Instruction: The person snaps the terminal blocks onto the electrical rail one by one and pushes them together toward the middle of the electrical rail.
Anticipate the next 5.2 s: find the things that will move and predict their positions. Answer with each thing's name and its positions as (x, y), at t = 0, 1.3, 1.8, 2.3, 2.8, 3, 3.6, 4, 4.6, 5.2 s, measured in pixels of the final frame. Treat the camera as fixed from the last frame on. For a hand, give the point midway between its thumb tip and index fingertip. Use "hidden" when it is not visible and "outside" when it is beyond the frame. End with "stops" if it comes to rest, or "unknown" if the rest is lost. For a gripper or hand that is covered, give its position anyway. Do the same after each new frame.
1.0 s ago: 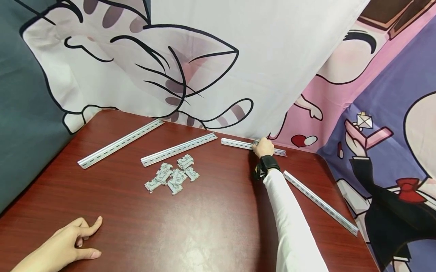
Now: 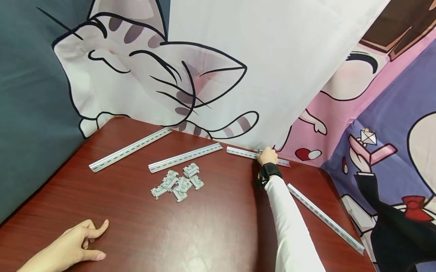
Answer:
slotted metal rail: (326, 218) (324, 214) (325, 214) (323, 213) (313, 209) (310, 208) (295, 202) (286, 199) (276, 195) (262, 192)
left hand: (101, 237) (105, 229) (107, 227) stops
right hand: (257, 155) (290, 192) (296, 198) (290, 199) (280, 197) (277, 196) (263, 194) (256, 194) (245, 194) (232, 194)

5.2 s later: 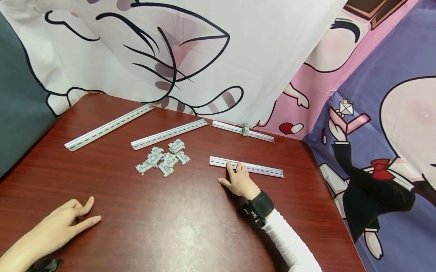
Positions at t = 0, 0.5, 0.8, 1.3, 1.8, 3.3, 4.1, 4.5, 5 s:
slotted metal rail: (247, 167) (237, 167) (234, 168) stops
grey terminal block: (183, 157) (183, 157) (183, 157) (183, 157) (183, 157) (203, 165) (199, 166) stops
left hand: (92, 205) (100, 206) (130, 203) (168, 214) (174, 217) (191, 178) (190, 180) (188, 182) (187, 184)
right hand: (218, 170) (208, 173) (206, 176) (199, 173) (182, 157) (200, 166) (199, 167) (196, 169) (196, 170)

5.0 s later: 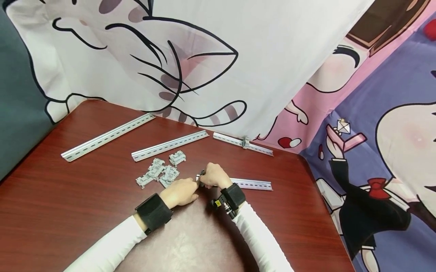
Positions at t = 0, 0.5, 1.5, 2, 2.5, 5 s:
grey terminal block: (171, 172) (171, 172) (170, 171) (170, 170) (220, 168) (211, 176)
left hand: (190, 197) (191, 194) (168, 211) (153, 187) (193, 188) (191, 200)
right hand: (199, 182) (199, 173) (164, 173) (165, 172) (211, 167) (206, 183)

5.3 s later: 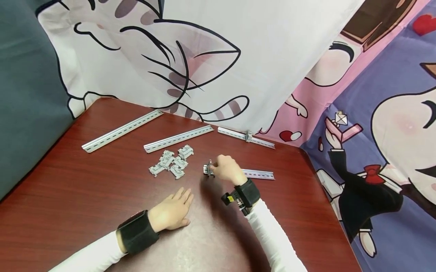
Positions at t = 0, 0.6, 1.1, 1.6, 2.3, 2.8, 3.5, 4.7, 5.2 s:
grey terminal block: (215, 167) (216, 168) (216, 168) (216, 168) (216, 168) (216, 168) (216, 168) (219, 166) (234, 167)
grey terminal block: (177, 172) (175, 173) (193, 180) (248, 173) (258, 172) (258, 171) (246, 170) stops
left hand: (186, 208) (182, 236) (184, 226) (199, 184) (201, 180) unknown
right hand: (205, 171) (172, 178) (189, 181) (243, 174) (255, 172) (256, 171) (243, 171) (216, 170) (231, 171)

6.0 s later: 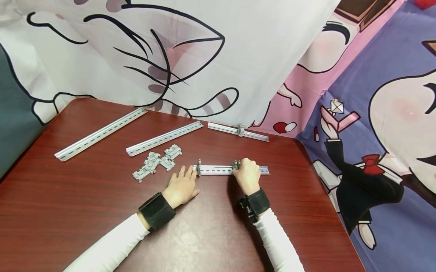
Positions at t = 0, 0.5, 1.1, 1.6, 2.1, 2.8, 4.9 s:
slotted metal rail: (231, 170) (231, 170) (230, 171) (230, 170) (231, 171) (231, 171) (240, 157)
grey terminal block: (199, 168) (199, 167) (200, 167) (207, 167) (218, 166) (229, 166) (241, 154)
grey terminal block: (236, 166) (235, 169) (235, 169) (235, 169) hidden hidden (243, 153)
grey terminal block: (239, 165) (239, 165) (239, 165) (239, 165) hidden hidden (245, 153)
right hand: (232, 171) (195, 170) (196, 170) (203, 170) (215, 169) (228, 170) (239, 157)

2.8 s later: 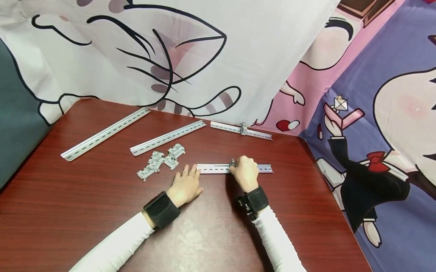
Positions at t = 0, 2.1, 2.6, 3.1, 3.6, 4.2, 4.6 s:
slotted metal rail: (234, 169) (243, 156) (244, 149) (243, 144) stops
grey terminal block: (232, 165) (244, 153) (244, 146) (244, 140) stops
grey terminal block: hidden (246, 152) (246, 144) hidden hidden hidden (246, 140)
grey terminal block: hidden (248, 151) (248, 143) hidden hidden hidden (248, 140)
right hand: (231, 169) (242, 156) (242, 147) (241, 142) (241, 140) (239, 138) (210, 140)

